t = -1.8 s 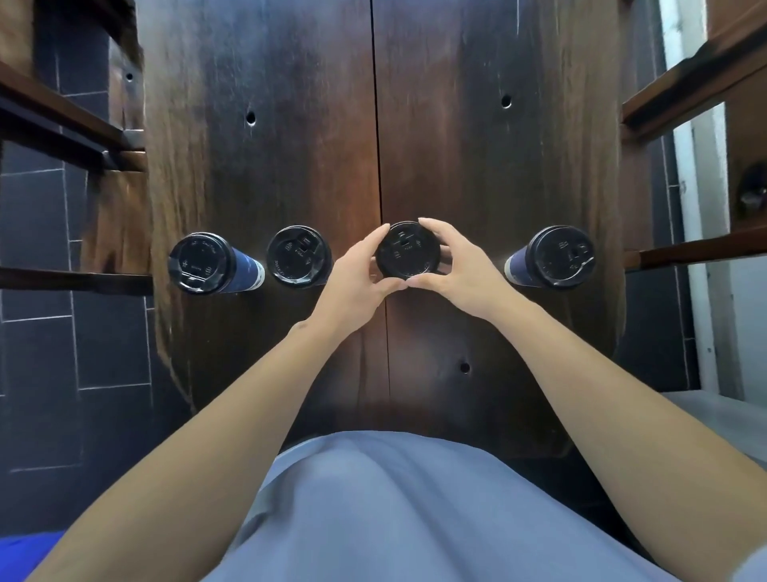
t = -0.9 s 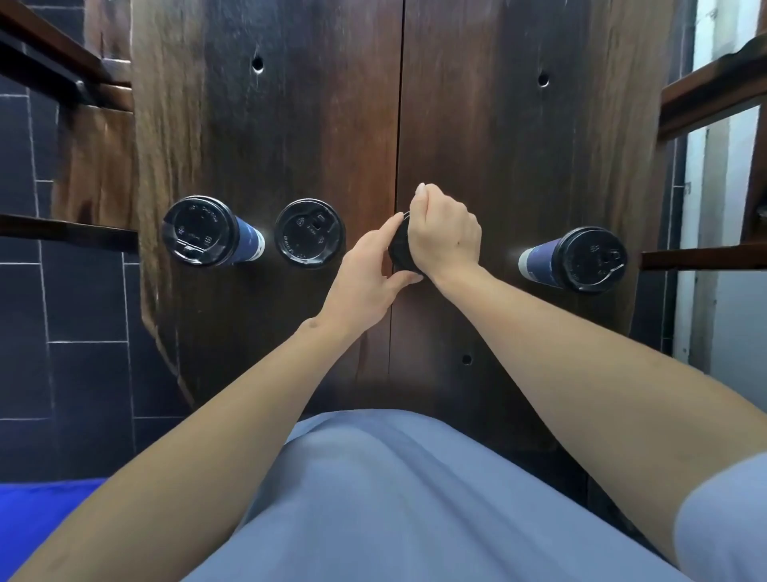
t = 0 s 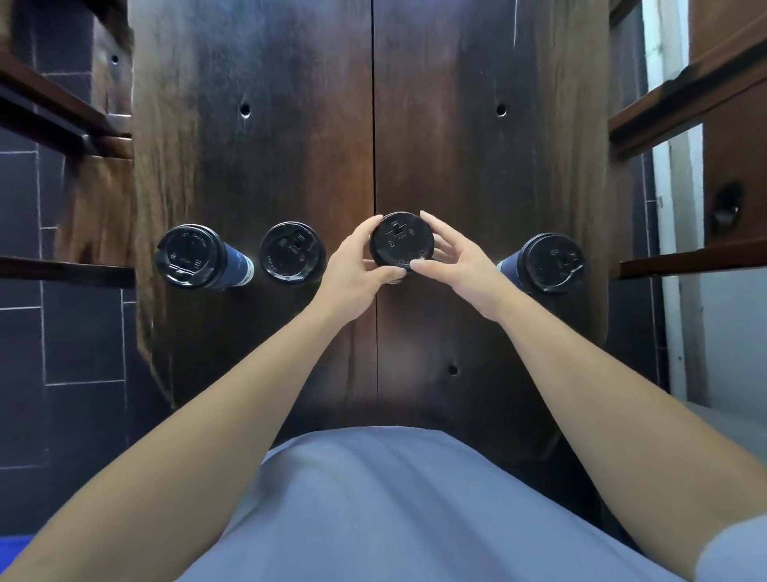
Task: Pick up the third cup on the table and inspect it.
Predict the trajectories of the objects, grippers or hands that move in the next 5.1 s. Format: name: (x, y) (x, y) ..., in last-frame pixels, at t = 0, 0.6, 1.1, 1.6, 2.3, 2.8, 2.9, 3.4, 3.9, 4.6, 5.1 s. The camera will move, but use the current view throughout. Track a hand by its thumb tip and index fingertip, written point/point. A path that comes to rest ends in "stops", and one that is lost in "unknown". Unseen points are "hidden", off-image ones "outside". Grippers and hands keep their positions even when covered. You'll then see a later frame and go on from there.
blue paper cup with black lid: (401, 242) (422, 327) (401, 344) (386, 376) (322, 398) (230, 428) (240, 425) (398, 405) (444, 377) (416, 379) (429, 394)
left hand: (401, 273)/(386, 219) (408, 318)/(422, 253) (327, 353)/(336, 301) (306, 439)/(297, 325) (220, 467)/(228, 324) (117, 499)/(129, 364) (122, 491)/(145, 350) (309, 496)/(289, 354) (363, 454)/(333, 315) (333, 459)/(320, 315) (334, 488)/(321, 327)
right hand: (412, 269)/(420, 221) (411, 277)/(400, 266) (462, 377)/(460, 298) (467, 409)/(475, 304) (414, 435)/(430, 335) (332, 481)/(353, 371) (334, 477)/(355, 370) (477, 440)/(491, 326) (537, 432)/(552, 310) (503, 434)/(536, 307) (523, 436)/(544, 324)

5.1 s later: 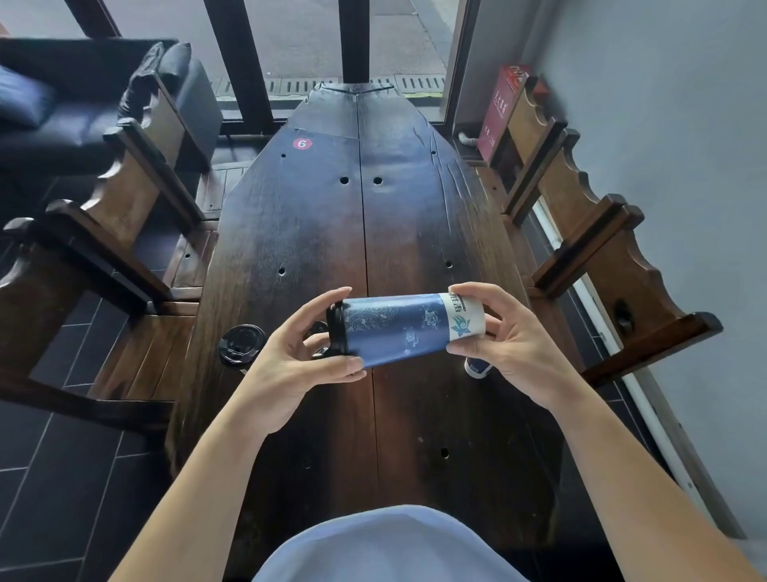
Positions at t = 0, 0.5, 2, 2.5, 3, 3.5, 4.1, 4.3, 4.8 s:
blue paper cup with black lid: (403, 325) (386, 335) (386, 330) (370, 345) (381, 337) (377, 346) (377, 342) (376, 341) (388, 329)
left hand: (359, 370)/(352, 296) (344, 367)/(337, 299) (335, 362)/(331, 295) (327, 325)/(318, 272) (358, 304)/(351, 287) (358, 307)/(356, 284) (366, 310)/(358, 283) (371, 318)/(358, 288) (387, 341)/(374, 302)
right hand: (453, 348)/(451, 294) (437, 351)/(431, 297) (433, 352)/(425, 303) (404, 393)/(390, 342) (366, 417)/(378, 346) (363, 415)/(371, 345) (395, 303)/(390, 278) (392, 308)/(388, 281) (400, 336)/(398, 299)

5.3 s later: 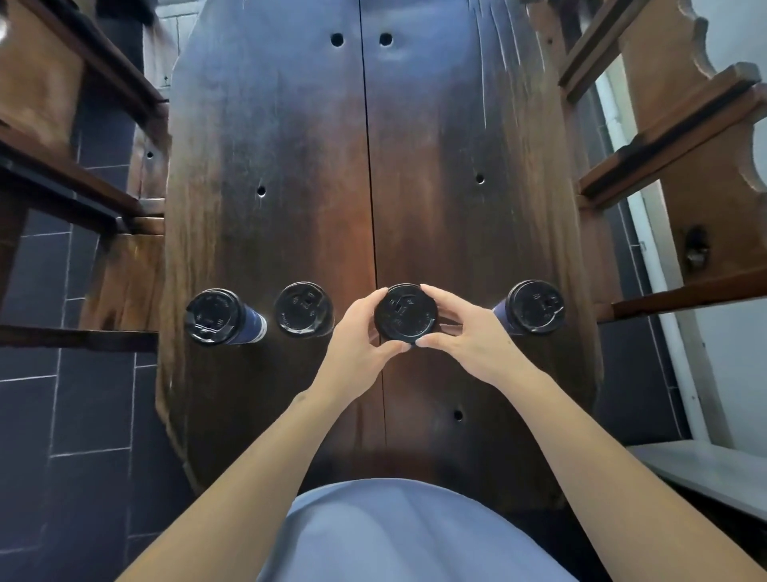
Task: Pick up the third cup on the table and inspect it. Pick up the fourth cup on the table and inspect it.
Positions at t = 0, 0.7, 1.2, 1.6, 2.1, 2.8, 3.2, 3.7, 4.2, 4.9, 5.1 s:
blue paper cup with black lid: (406, 314) (390, 307) (381, 307) stops
blue paper cup with black lid: (530, 308) (530, 308) (530, 308) (536, 307) (507, 293) (467, 288) (457, 291) (453, 292) (466, 288) (483, 289) (485, 290)
left hand: (408, 343)/(391, 291) (394, 331)/(375, 288) (429, 328)/(415, 278) (524, 335)/(513, 277) (499, 314)/(491, 264) (470, 316)/(456, 271) (470, 316)/(451, 271) (470, 316)/(450, 270) (468, 318)/(449, 270) (483, 301)/(464, 257) (486, 297)/(465, 255)
right hand: (420, 340)/(419, 286) (399, 328)/(402, 280) (466, 308)/(474, 272) (531, 334)/(547, 268) (519, 290)/(518, 263) (480, 255)/(474, 262) (471, 240)/(466, 267) (470, 240)/(465, 261) (462, 254)/(462, 256) (496, 292)/(492, 254) (498, 287)/(494, 252)

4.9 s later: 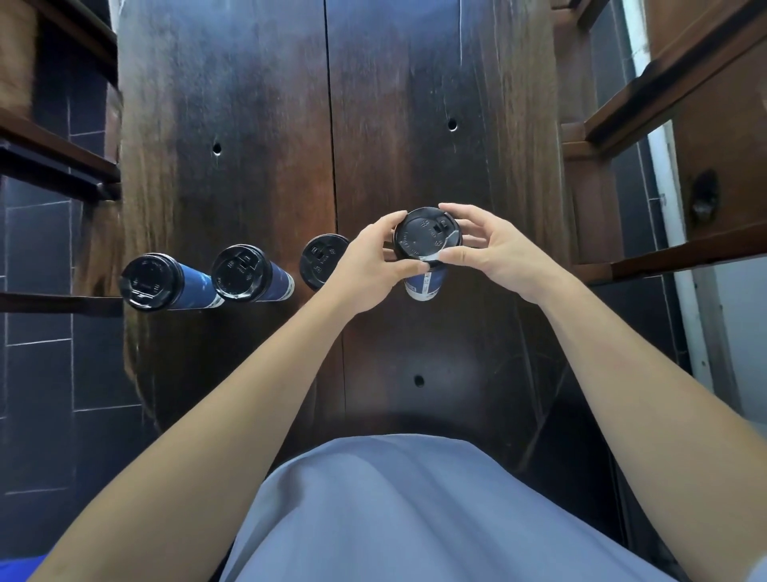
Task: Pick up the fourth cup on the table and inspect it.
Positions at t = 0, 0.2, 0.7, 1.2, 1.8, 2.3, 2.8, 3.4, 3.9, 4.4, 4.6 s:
blue paper cup with black lid: (427, 248) (429, 250) (445, 291) (389, 287) (271, 395) (171, 436) (119, 443) (125, 441) (140, 428) (152, 415) (157, 410)
left hand: (423, 262)/(406, 214) (424, 258)/(407, 211) (431, 302)/(435, 235) (342, 307)/(334, 248) (219, 433)/(207, 319) (132, 484)/(104, 328) (82, 481)/(41, 320) (103, 465)/(32, 351) (72, 474)/(30, 340) (79, 470)/(33, 315) (101, 466)/(44, 325)
right hand: (437, 252)/(438, 210) (437, 246)/(439, 207) (414, 266)/(422, 220) (430, 297)/(427, 238) (358, 398)/(355, 302) (301, 422)/(300, 318) (274, 433)/(274, 315) (279, 438)/(275, 309) (297, 412)/(279, 301) (306, 394)/(277, 287) (303, 404)/(290, 279)

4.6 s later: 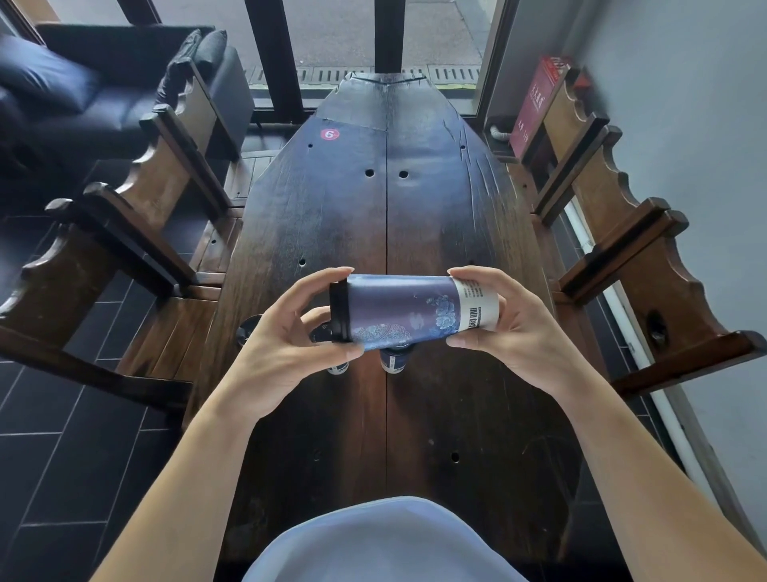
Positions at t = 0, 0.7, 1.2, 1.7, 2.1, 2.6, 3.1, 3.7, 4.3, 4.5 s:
left hand: (358, 350)/(352, 274) (367, 340)/(357, 270) (365, 337)/(355, 261) (367, 350)/(357, 264) (366, 350)/(359, 269) (368, 351)/(363, 278) (361, 349)/(355, 275) (364, 342)/(354, 263) (360, 332)/(357, 261) (359, 328)/(357, 261)
right hand: (452, 343)/(450, 278) (456, 336)/(457, 271) (453, 330)/(456, 269) (455, 327)/(459, 267) (457, 326)/(462, 269) (465, 331)/(467, 271) (464, 331)/(466, 267) (469, 325)/(468, 271) (468, 319)/(465, 289) (468, 326)/(458, 291)

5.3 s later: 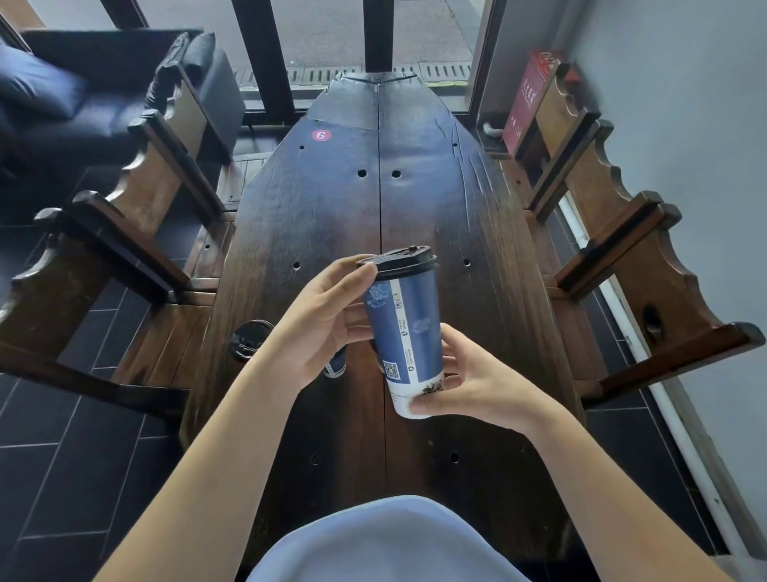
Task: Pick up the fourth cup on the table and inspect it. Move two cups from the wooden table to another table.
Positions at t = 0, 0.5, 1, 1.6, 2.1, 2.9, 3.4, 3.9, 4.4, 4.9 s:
blue paper cup with black lid: (406, 330) (440, 338) (473, 333) (467, 332) (458, 339) stops
blue paper cup with black lid: (251, 341) (251, 341) (251, 341) (251, 341) (251, 341) (251, 341) (251, 341) (251, 341) (264, 321) (269, 316)
blue paper cup with black lid: (334, 365) (334, 365) (334, 365) (334, 365) (334, 365) (334, 365) (334, 365) (334, 365) (259, 267) (262, 255)
left hand: (380, 273)/(384, 266) (432, 294)/(423, 275) (476, 319)/(463, 279) (468, 356)/(456, 311) (457, 360)/(445, 319) (365, 406)/(362, 375) (237, 400)/(232, 363) (246, 372)/(246, 340) (262, 338)/(260, 309) (274, 323)/(264, 297)
right hand: (407, 407)/(403, 335) (496, 301)/(473, 266) (499, 312)/(489, 280) (478, 347)/(476, 309) (468, 352)/(468, 318) (414, 387)/(416, 360) (334, 388)/(331, 361) (331, 375)/(329, 341) (320, 344)/(322, 312) (314, 322)/(327, 292)

